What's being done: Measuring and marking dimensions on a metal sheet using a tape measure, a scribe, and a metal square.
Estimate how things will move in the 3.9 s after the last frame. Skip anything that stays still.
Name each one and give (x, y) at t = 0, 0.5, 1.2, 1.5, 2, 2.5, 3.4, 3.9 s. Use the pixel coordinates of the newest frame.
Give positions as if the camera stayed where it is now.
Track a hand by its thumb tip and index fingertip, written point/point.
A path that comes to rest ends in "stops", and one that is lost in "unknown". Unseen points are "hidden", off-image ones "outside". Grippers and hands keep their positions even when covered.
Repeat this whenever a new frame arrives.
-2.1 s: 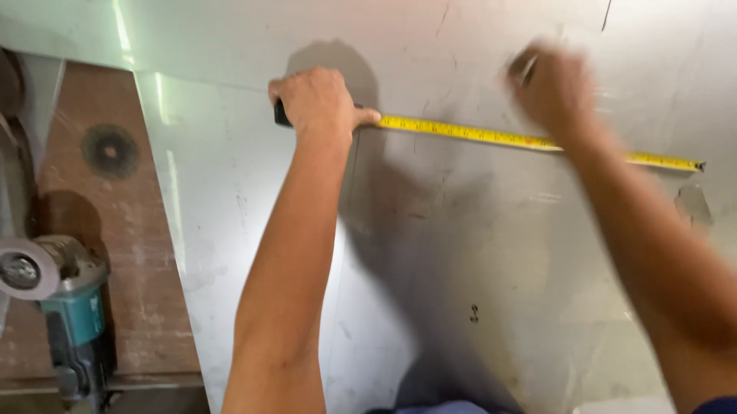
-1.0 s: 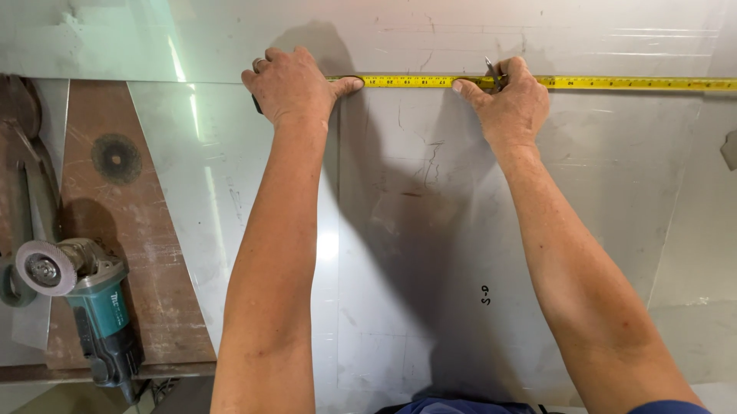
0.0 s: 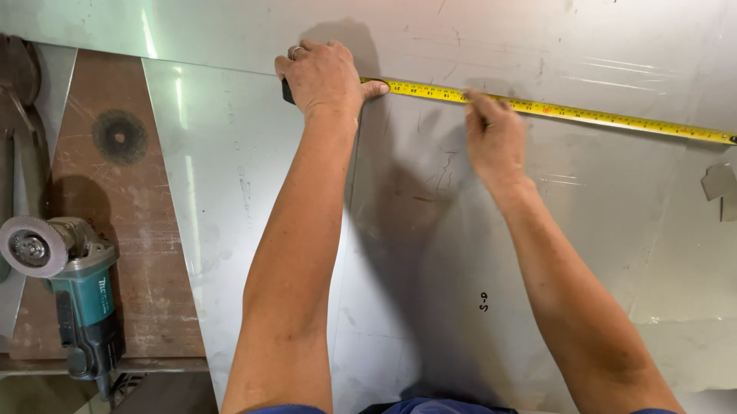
yellow tape measure with black case: (290, 90) (290, 93) (293, 93) (296, 95) (295, 92) (297, 94) (290, 92) (286, 104)
thin metal scribe: (493, 87) (476, 82) (484, 82) hidden hidden hidden (410, 135) (414, 113)
right hand: (464, 109)/(474, 91) (443, 98)/(470, 96) (446, 97)/(474, 97) (448, 106)/(456, 88) (439, 117)/(429, 101) (440, 119)/(428, 104) (426, 148)/(418, 137) (421, 122)/(419, 115)

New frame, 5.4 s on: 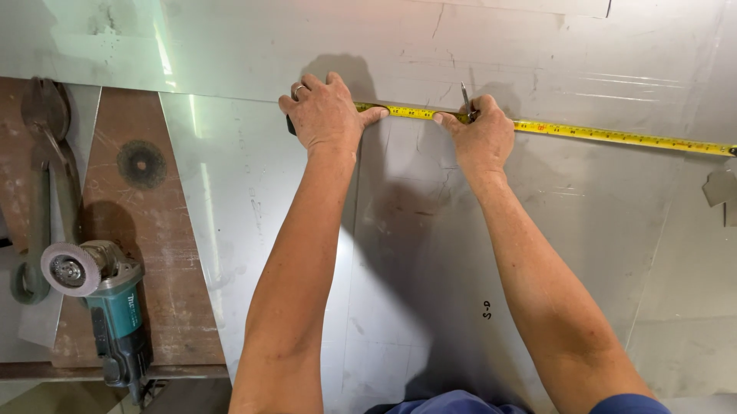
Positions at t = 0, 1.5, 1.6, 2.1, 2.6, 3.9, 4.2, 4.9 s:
thin metal scribe: (468, 101) (408, 128) (405, 129) (405, 126) (405, 125) (407, 120) (409, 156) (471, 108)
right hand: (436, 119)/(467, 118) (418, 146)/(411, 127) (414, 146)/(406, 129) (413, 142)/(405, 126) (415, 142)/(406, 125) (414, 134)/(411, 122) (415, 159)/(410, 146) (444, 122)/(473, 123)

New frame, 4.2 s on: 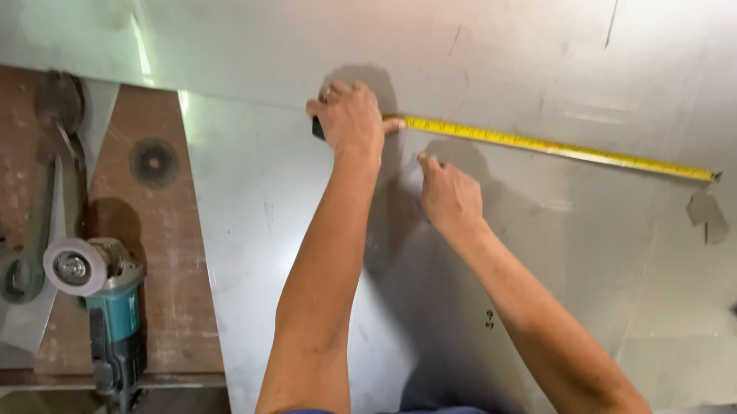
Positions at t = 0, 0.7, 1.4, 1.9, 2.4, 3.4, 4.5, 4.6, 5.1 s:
thin metal scribe: (421, 156) (483, 112) (488, 110) (486, 110) (416, 129) (417, 123) (416, 119) stops
right hand: (428, 160)/(423, 148) (456, 125)/(485, 127) (461, 124)/(486, 127) (460, 124)/(486, 126) (424, 148)/(419, 127) (423, 141)/(417, 124) (422, 136)/(420, 122) (425, 141)/(422, 123) (426, 134)/(420, 119)

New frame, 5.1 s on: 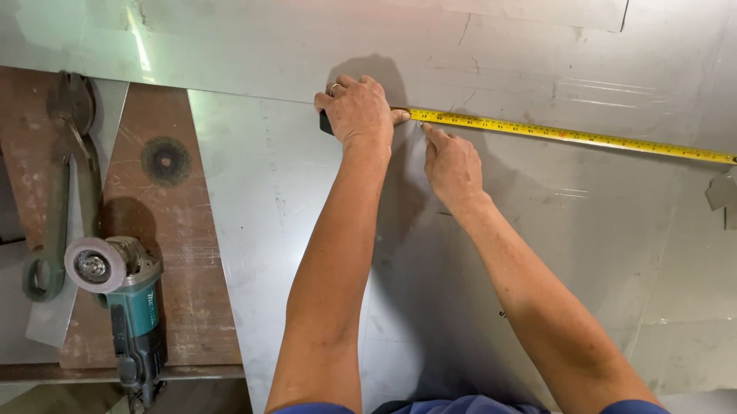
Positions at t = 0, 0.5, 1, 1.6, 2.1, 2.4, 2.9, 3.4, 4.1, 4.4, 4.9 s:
yellow tape measure with black case: (327, 122) (326, 119) (311, 174) (359, 388) outside (381, 383) (244, 307) (272, 320) (285, 312) (291, 308) (301, 301)
thin metal scribe: (424, 124) (421, 122) (465, 190) (522, 280) (532, 327) (537, 351) (544, 348) (632, 352) outside hidden hidden
left hand: (407, 122)/(357, 101) (408, 118)/(357, 98) (355, 167)/(330, 161) (382, 366)/(376, 348) (420, 394)/(406, 362) (372, 332)/(382, 324) (260, 298)/(222, 285) (288, 305)/(245, 296) (566, 318)/(538, 272) (568, 318)/(536, 262) (570, 320)/(538, 261)
right hand: (431, 141)/(424, 126) (428, 135)/(423, 123) (414, 236)/(415, 201) (512, 228)/(480, 243) (445, 368)/(447, 374) (530, 367)/(518, 362) (532, 353)/(522, 344) (624, 347)/(622, 338) outside outside outside

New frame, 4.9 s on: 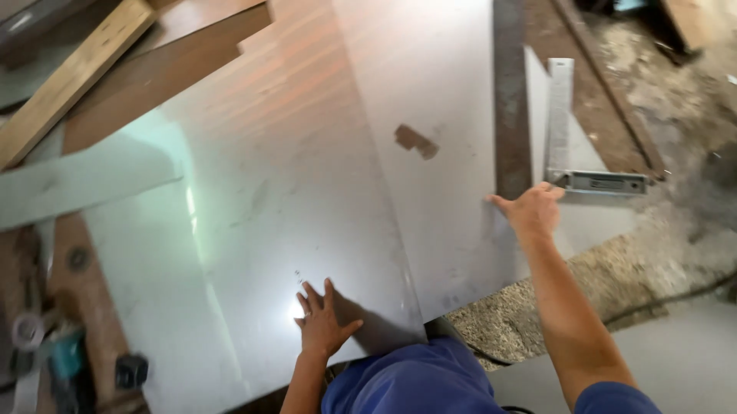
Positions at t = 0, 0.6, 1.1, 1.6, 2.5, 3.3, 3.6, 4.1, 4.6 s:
thin metal scribe: hidden hidden hidden hidden hidden (459, 309) (475, 300) (469, 324) (467, 325)
large dark steel L-square: (510, 86) (448, 99) (424, 126) (443, 177) (369, 225) (461, 166) (481, 183) (497, 204) (486, 190)
left hand: (361, 326)/(321, 283) (336, 324)/(309, 286) (254, 312)/(230, 315) (237, 302)/(224, 315) (334, 263)/(320, 264) (434, 187)/(395, 147) (431, 192)/(400, 152) (436, 262)/(419, 227) (447, 259)/(423, 222)
right hand: (489, 199)/(543, 193) (484, 153)/(487, 152) (480, 193)/(480, 197) (500, 272)/(513, 282) (443, 331)/(450, 343) (450, 316)/(447, 316) (461, 304)/(456, 304) (474, 296)/(467, 296) (469, 295)/(463, 296)

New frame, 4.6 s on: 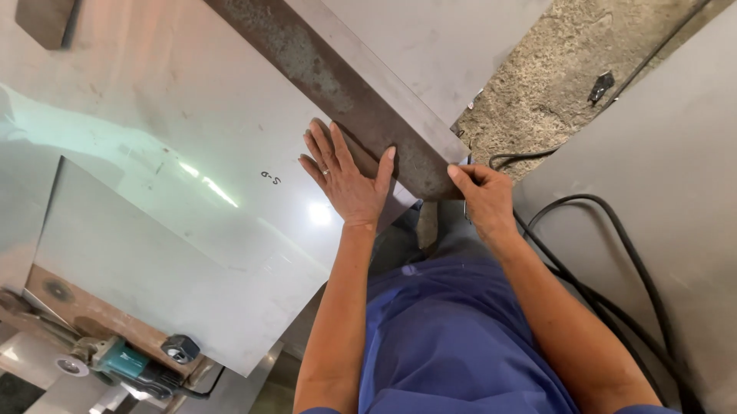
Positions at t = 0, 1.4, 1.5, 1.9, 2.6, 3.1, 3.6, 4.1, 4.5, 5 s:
thin metal scribe: (466, 208) (482, 197) hidden hidden hidden hidden (492, 168) (485, 149) stops
large dark steel L-square: (305, 63) (239, 16) (230, 0) outside outside outside outside outside outside outside
left hand: (393, 150)/(330, 124) (293, 27)/(216, 43) (275, 4)/(198, 25) (262, 0)/(187, 15) (262, 3)/(182, 18) (265, 7)/(183, 21) outside outside outside outside
right hand: (452, 170)/(451, 171) (457, 162)/(461, 167) (462, 165)/(467, 171) (464, 162)/(466, 171) (471, 162)/(472, 170) (470, 166)/(473, 175) (471, 138)/(475, 146) (464, 116)/(468, 120) (460, 118)/(463, 123) (462, 123)/(466, 131)

